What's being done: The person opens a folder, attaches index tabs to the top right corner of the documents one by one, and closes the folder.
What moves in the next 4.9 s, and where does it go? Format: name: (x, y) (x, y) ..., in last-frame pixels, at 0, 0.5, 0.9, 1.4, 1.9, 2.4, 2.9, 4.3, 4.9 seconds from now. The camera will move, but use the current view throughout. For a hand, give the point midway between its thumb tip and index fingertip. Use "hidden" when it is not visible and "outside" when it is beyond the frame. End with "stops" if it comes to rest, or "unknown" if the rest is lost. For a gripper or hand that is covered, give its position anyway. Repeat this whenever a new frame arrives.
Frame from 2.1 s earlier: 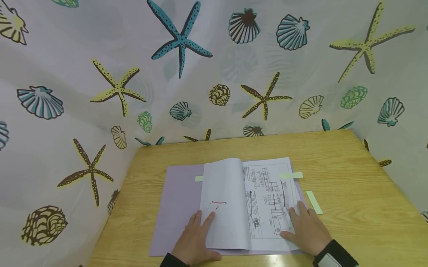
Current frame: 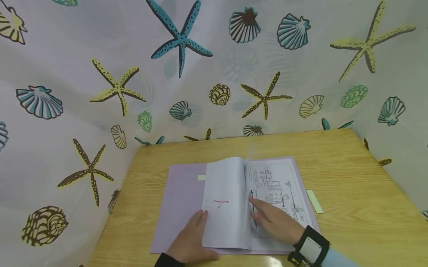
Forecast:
white diagram page with a tab: (249, 198) (223, 203) (221, 204) (220, 204) (220, 205) (223, 205) (225, 205) (230, 206) (231, 207)
left hand: (215, 226) (203, 216) (204, 216) (204, 215) (204, 212) (206, 215) (209, 223) (213, 225) (219, 220)
right hand: (250, 203) (241, 210) (239, 211) (236, 213) (235, 213) (240, 212) stops

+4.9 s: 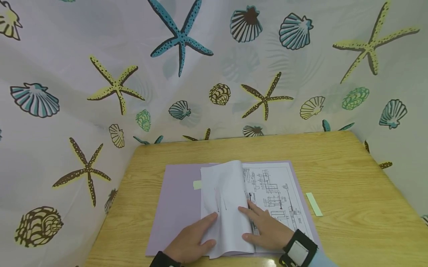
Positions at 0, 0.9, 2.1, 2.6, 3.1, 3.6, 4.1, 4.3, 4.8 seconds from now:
white diagram page with a tab: (229, 208) (222, 203) stops
pale yellow pad of index tabs: (314, 204) (314, 204) (314, 204) (313, 200) (286, 195) (249, 214) (240, 218) stops
left hand: (217, 222) (218, 225) (217, 225) (217, 224) (225, 207) (242, 197) (240, 205) (238, 205) (244, 209)

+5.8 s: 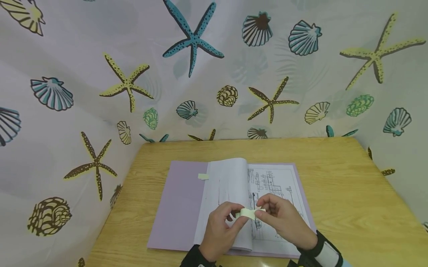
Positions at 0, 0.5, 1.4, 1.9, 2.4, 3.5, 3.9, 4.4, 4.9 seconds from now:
pale yellow pad of index tabs: (253, 213) (253, 211) (256, 208) (260, 204) (270, 199) (320, 201) (318, 204) stops
single pale yellow index tab: (245, 213) (237, 209) (237, 206) (237, 204) (231, 201) (229, 201) (229, 202) (228, 202) (233, 210)
left hand: (247, 209) (242, 205) (241, 203) (242, 199) (236, 196) (233, 197) (233, 198) (232, 198) (234, 209)
right hand: (255, 205) (252, 202) (251, 203) (257, 200) (269, 195) (317, 197) (317, 203) (316, 204) (294, 196)

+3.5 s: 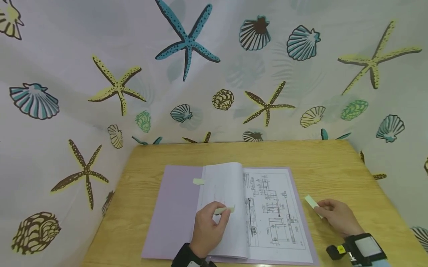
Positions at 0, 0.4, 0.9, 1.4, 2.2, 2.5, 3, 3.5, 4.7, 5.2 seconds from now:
single pale yellow index tab: (225, 210) (225, 211) (224, 211) (229, 219) (251, 232) (253, 229) (252, 228) (272, 207) (285, 184) (285, 184)
left hand: (229, 206) (229, 207) (228, 207) (230, 218) (246, 230) (250, 224) (250, 223) (251, 220) (259, 249) (258, 249)
right hand: (312, 202) (311, 208) (310, 208) (290, 203) (249, 226) (254, 222) (254, 220) (266, 200) (281, 180) (280, 180)

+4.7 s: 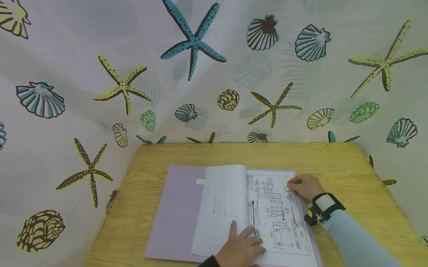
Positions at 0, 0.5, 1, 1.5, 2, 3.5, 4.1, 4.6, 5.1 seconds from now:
right hand: (286, 183) (284, 183) (285, 185) (284, 185) (285, 185) (278, 191) stops

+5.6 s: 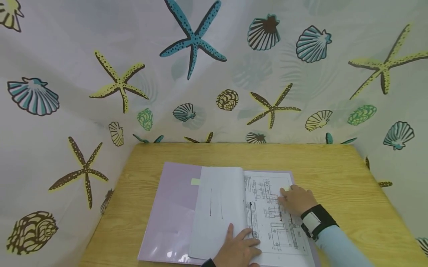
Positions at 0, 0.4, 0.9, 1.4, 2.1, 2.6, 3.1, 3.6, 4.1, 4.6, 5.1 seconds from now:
left hand: (260, 254) (258, 253) (259, 254) (259, 255) (220, 220) (164, 205) (161, 209) (159, 207) (158, 204) (157, 200) (170, 199)
right hand: (278, 191) (278, 194) (283, 193) (279, 191) (286, 219) (290, 222) (292, 220) (292, 220) (292, 219) (291, 219) (286, 217)

